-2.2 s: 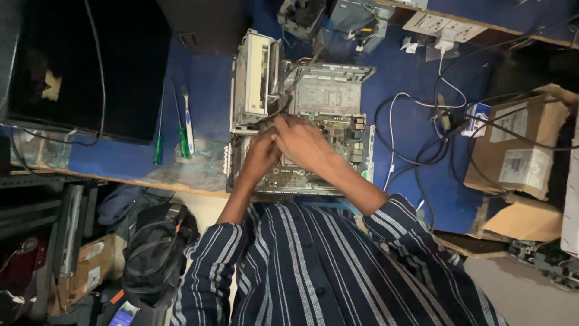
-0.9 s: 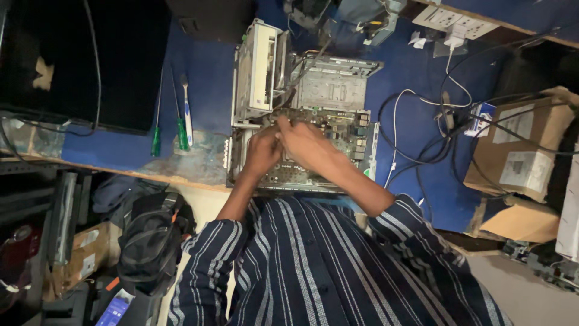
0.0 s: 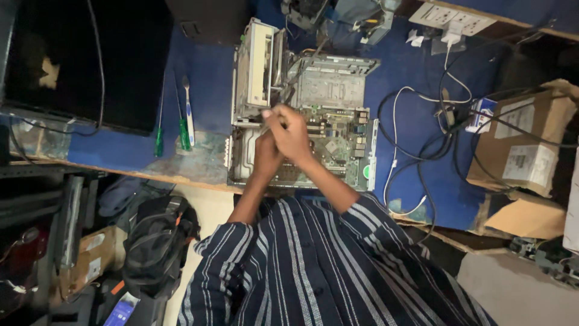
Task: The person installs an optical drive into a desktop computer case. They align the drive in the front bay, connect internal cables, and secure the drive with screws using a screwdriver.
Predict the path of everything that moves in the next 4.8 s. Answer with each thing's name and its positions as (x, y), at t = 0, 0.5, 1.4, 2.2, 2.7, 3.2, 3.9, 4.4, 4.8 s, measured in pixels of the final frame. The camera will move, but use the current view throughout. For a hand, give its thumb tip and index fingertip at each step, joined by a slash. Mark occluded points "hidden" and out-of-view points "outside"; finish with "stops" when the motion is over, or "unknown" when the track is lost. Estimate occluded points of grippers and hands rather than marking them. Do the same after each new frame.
left hand: (287, 140)/(286, 128) (279, 139)/(280, 131) (279, 135)/(276, 119) (278, 133)/(281, 114) (275, 132)/(273, 111) (276, 131)/(277, 118) (278, 129)/(274, 113) (277, 126)/(273, 111) (273, 128)/(270, 111)
right hand: (265, 113)/(271, 125) (267, 122)/(273, 121) (269, 130)/(281, 117) (268, 130)/(281, 116) (272, 135)/(276, 123) (266, 133)/(273, 122) (268, 131)/(273, 119) (268, 127)/(273, 115) (268, 128)/(271, 110)

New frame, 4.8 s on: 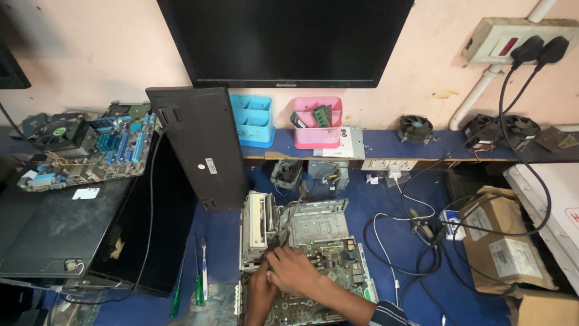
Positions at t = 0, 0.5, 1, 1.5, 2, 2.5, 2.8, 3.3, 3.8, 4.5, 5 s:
left hand: (277, 272)/(272, 258) (284, 273)/(280, 261) (277, 266)/(274, 254) (278, 275)/(276, 258) (277, 271)/(273, 254) (276, 276)/(276, 259) (279, 274)/(275, 261) (276, 279)/(274, 256) (279, 272)/(270, 254) (284, 273)/(277, 255) (273, 288)/(274, 276)

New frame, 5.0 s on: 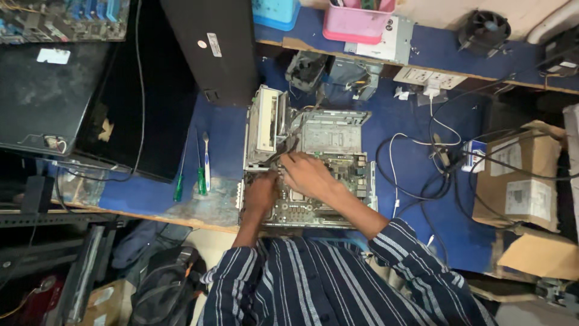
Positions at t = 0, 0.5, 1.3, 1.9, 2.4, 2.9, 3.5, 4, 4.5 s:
green-handled screwdriver: hidden hidden (387, 182) (390, 196) (388, 201) (396, 198) (405, 188) (373, 163) (377, 166)
left hand: (275, 186)/(277, 176) (286, 186)/(288, 177) (312, 179)/(311, 178) (410, 92)/(410, 88) (438, 69)/(440, 61) (402, 94)/(402, 79) (256, 201)/(250, 188) stops
right hand: (287, 175)/(287, 163) (298, 180)/(293, 165) (415, 189)/(416, 180) (413, 207)/(414, 201) (409, 214)/(409, 209) (418, 211)/(418, 205) (418, 195)/(425, 192) (377, 164)/(383, 158) (380, 166)/(388, 161)

